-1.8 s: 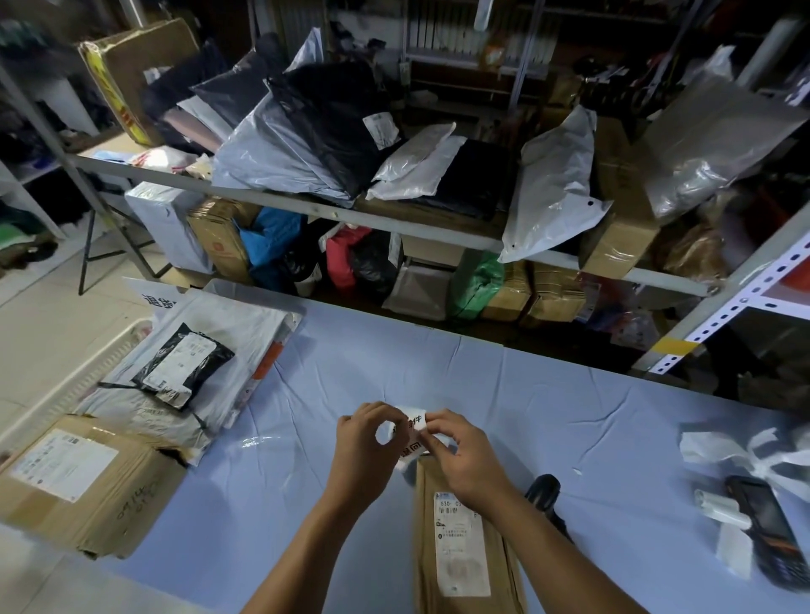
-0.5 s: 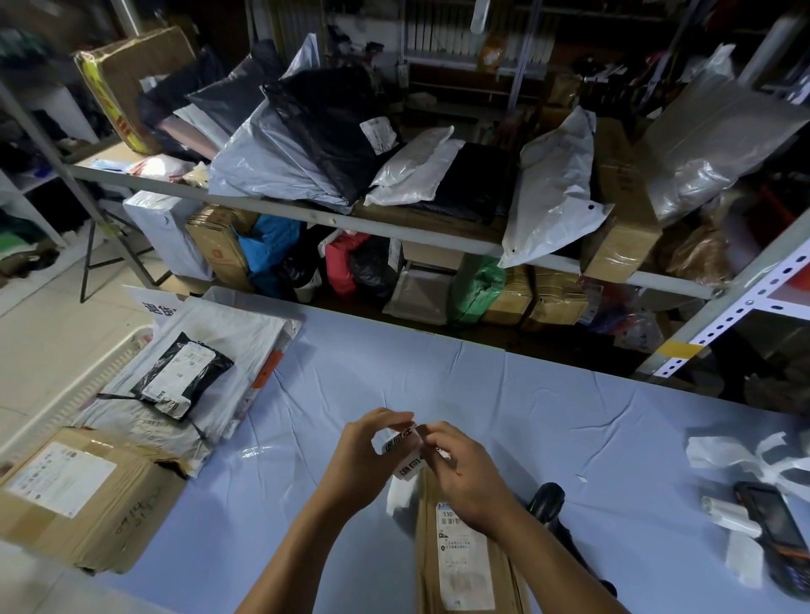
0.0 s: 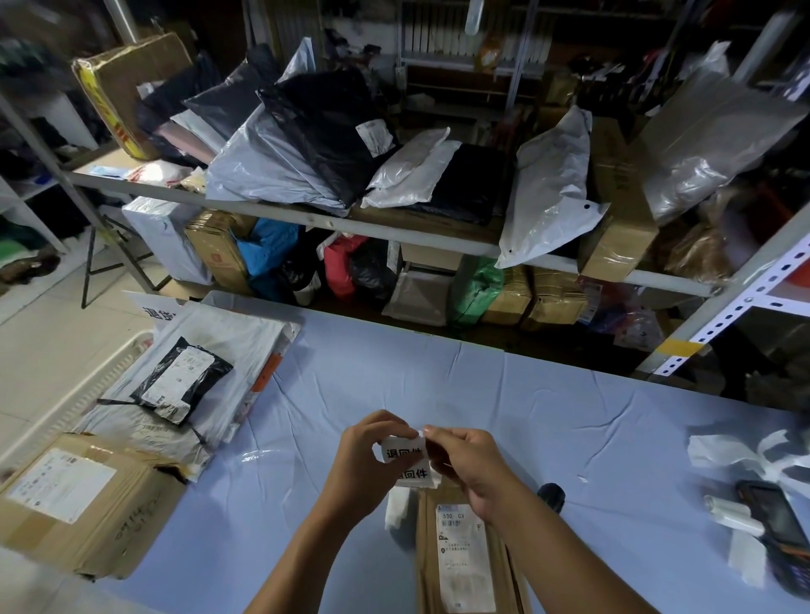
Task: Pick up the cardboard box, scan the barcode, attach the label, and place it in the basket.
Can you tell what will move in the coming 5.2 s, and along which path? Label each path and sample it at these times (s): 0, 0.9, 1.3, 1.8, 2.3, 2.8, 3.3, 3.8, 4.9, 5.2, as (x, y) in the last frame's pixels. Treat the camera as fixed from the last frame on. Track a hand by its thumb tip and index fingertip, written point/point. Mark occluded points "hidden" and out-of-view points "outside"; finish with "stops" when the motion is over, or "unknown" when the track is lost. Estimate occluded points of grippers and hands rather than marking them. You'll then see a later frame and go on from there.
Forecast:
flat cardboard box: (468, 557) (468, 557) (468, 557) (468, 557) (468, 557) (468, 557) (476, 555) (411, 562) outside outside
strip of white labels: (411, 471) (422, 470) (421, 443) (435, 428) stops
white return label: (402, 452) (409, 440) (405, 403) (432, 472) (479, 591) (480, 607) (480, 609) outside outside outside
left hand: (417, 454)/(418, 438) (418, 448)/(425, 447) (400, 406)/(405, 398) (431, 476)/(421, 437) (473, 591)/(463, 566) (464, 608)/(468, 604) (470, 601)/(427, 569) outside/(363, 578) outside outside
right hand: (421, 428)/(418, 439) (430, 423)/(424, 433) (448, 396)/(443, 400) (433, 478)/(437, 456) (491, 578)/(488, 581) (491, 597)/(492, 602) (498, 592)/(519, 570) (442, 596)/(460, 562) outside outside

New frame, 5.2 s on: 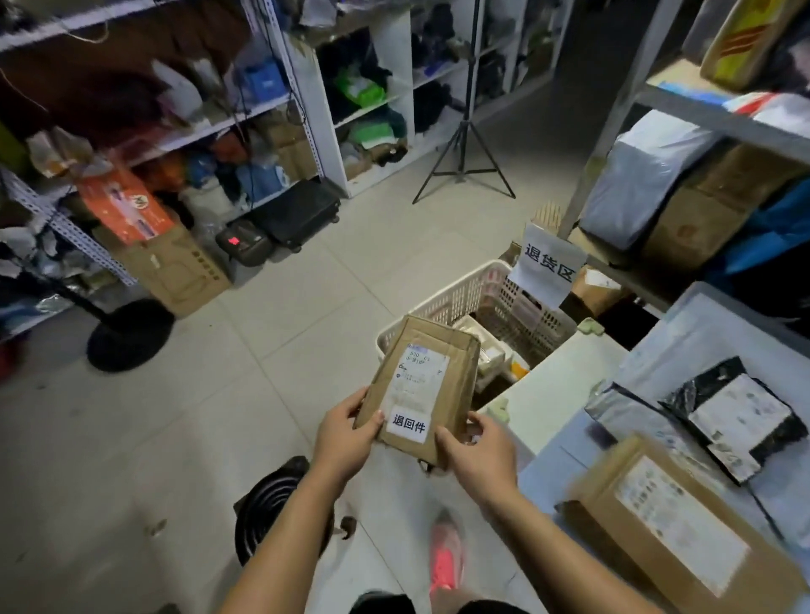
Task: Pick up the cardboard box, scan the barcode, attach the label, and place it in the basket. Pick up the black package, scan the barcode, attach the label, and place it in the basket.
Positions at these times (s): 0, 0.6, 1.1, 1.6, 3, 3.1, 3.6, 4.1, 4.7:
flat cardboard box: (420, 389) (446, 312) (453, 340) (450, 349) (450, 349) (450, 349) (450, 349) (450, 349) hidden
thick cardboard box: (677, 538) hidden hidden hidden (659, 533) (655, 531) outside outside outside
white return label: (409, 424) (430, 330) (438, 355) (435, 359) (435, 359) (435, 359) (435, 359) (435, 359) hidden
left hand: (383, 413)/(379, 385) (417, 313)/(419, 302) (428, 342)/(430, 334) (431, 310)/(442, 295) (636, 471)/(609, 445) (647, 487)/(608, 465) outside/(750, 589) outside outside
right hand: (435, 424)/(458, 410) (439, 332)/(461, 339) (449, 356)/(466, 362) (463, 329)/(477, 322) (758, 606)/outside (738, 600)/(753, 611) outside outside outside

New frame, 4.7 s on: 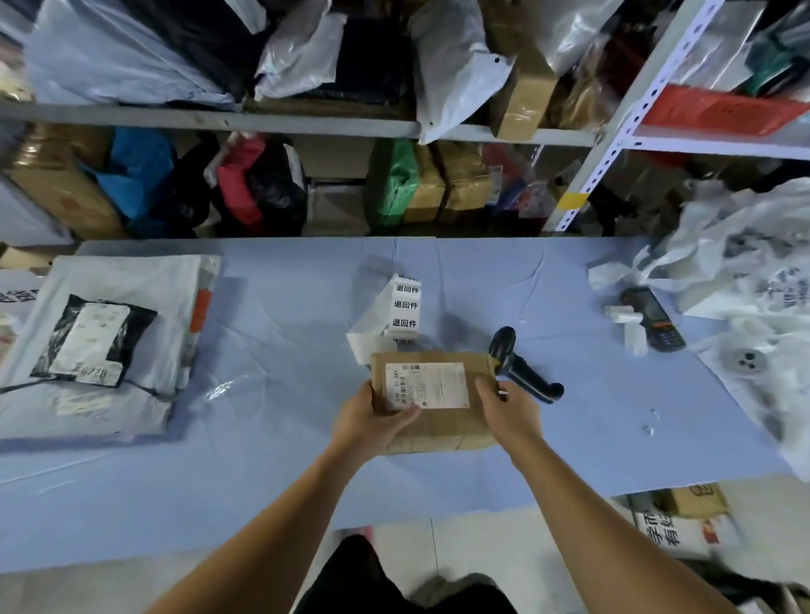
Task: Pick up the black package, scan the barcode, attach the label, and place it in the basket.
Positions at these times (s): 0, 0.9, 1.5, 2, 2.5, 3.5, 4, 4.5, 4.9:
strip of white labels: (396, 313) (396, 313) (396, 313) (396, 313) (396, 313) (408, 314) (430, 290) (408, 291) (417, 318)
black barcode scanner: (521, 368) (515, 331) (513, 359) (524, 356) (529, 354) (515, 380) (522, 396) stops
left hand: (419, 408)/(394, 390) (431, 415)/(402, 406) (431, 416)/(400, 408) (432, 416)/(400, 407) (434, 416)/(403, 407) (414, 275)/(407, 286) (431, 288)/(433, 261) (425, 275)/(408, 244) (450, 293)/(454, 288)
right hand: (481, 380)/(480, 396) (526, 355)/(520, 348) (512, 369)/(525, 367) (530, 363)/(537, 360) (538, 379)/(536, 374) (519, 390)/(530, 359) (443, 280)/(439, 281) (441, 301)/(438, 315) (454, 287)/(439, 296)

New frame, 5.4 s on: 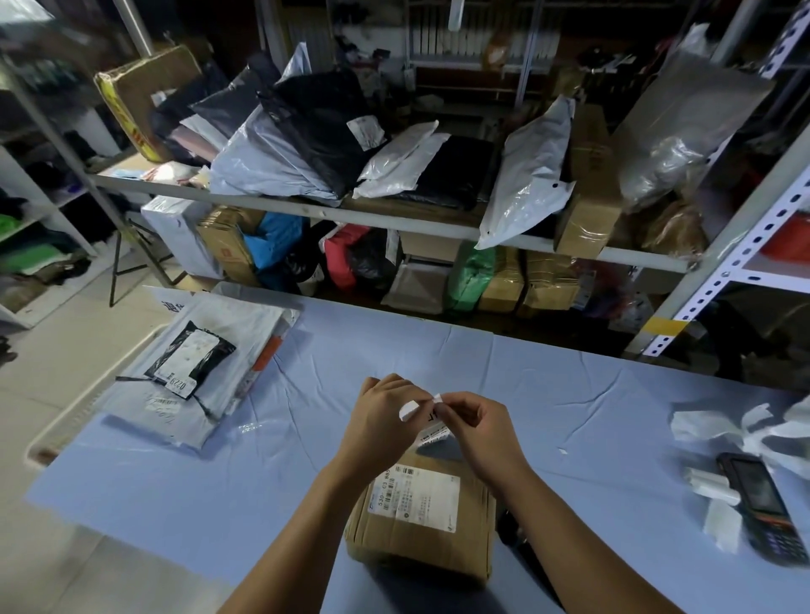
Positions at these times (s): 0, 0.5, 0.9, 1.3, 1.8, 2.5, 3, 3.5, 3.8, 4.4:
thick cardboard box: (421, 515) (421, 515) (421, 515) (421, 515) (421, 515) (427, 514) (295, 537) outside outside outside
strip of white labels: (428, 422) (430, 415) (450, 405) (421, 418) stops
white return label: hidden (396, 384) (429, 402) (443, 452) (464, 490) (460, 502) (325, 515) outside outside (14, 392)
left hand: (431, 396)/(434, 404) (402, 377)/(410, 382) (435, 404)/(434, 402) (435, 442)/(423, 422) (453, 489)/(459, 490) (402, 491)/(373, 487) (249, 542)/(224, 533) outside outside outside
right hand: (437, 400)/(432, 395) (447, 410)/(444, 406) (457, 381)/(459, 386) (460, 443)/(471, 424) (484, 489)/(477, 493) (478, 503)/(489, 499) (343, 508)/(350, 502) (10, 548)/(35, 538) outside (7, 392)/(36, 387)

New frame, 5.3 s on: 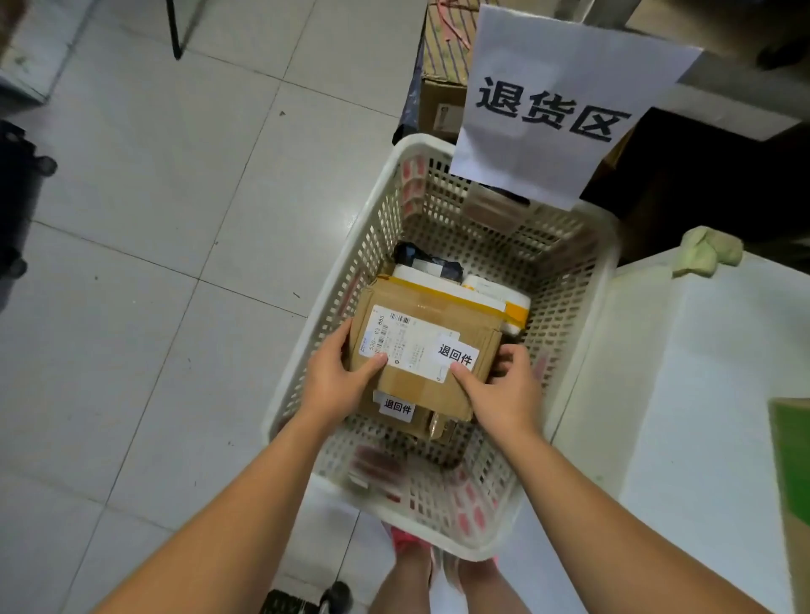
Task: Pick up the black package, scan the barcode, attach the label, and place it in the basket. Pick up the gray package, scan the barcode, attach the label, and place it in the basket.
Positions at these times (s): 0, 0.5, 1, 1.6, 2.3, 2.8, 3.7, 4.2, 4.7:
thick cardboard box: (423, 347) (454, 390) stops
white return label: (456, 356) (467, 369) (467, 369) (467, 369) (467, 369) (467, 369) hidden hidden hidden
left hand: (386, 356)/(364, 317) (395, 373)/(388, 286) unknown
right hand: (452, 362)/(493, 350) (545, 394)/(588, 354) unknown

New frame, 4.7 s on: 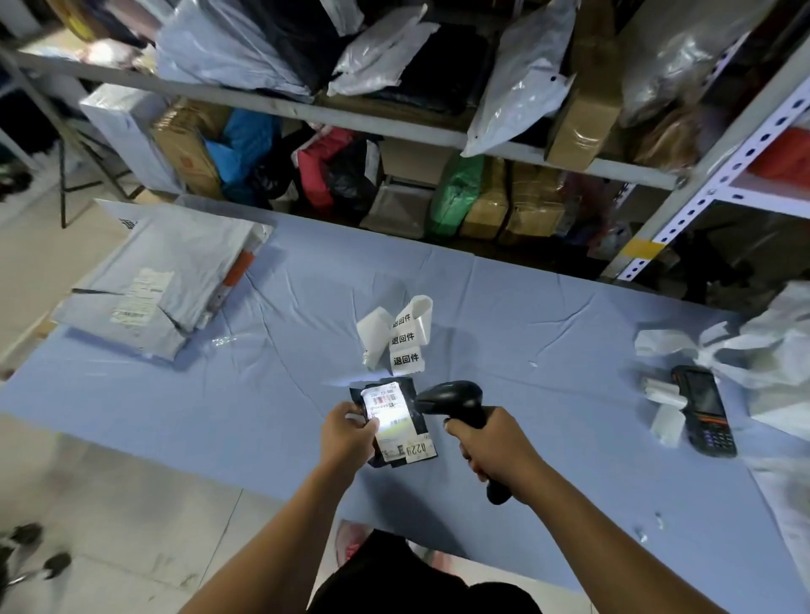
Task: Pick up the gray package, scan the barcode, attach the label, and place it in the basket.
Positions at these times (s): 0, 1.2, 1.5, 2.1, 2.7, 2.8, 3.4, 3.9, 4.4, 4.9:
strip of white labels: (400, 335) (400, 335) (408, 338) (397, 358) (394, 343) (395, 351) (386, 354) (385, 354) (414, 369) (395, 339)
white return label: hidden hidden hidden hidden hidden hidden hidden hidden (368, 328) (383, 387)
black barcode scanner: (466, 415) (480, 411) (477, 413) (485, 405) stops
left hand: (373, 422)/(364, 422) (386, 348)/(380, 343) (409, 324)/(382, 318) (410, 384)/(408, 344) (401, 352)/(395, 328) (394, 349)/(390, 324) (406, 359)/(411, 357) (395, 361)/(399, 365) (354, 327)/(358, 329) (398, 393)/(387, 374)
right hand: (448, 424)/(456, 439) (477, 427)/(493, 420) (472, 431)/(491, 423) (419, 342)/(411, 359) (407, 358)/(400, 361) (407, 362)/(402, 368) (405, 351)/(396, 353) (400, 357)/(398, 362) (437, 352)/(438, 361) (394, 370)/(407, 349)

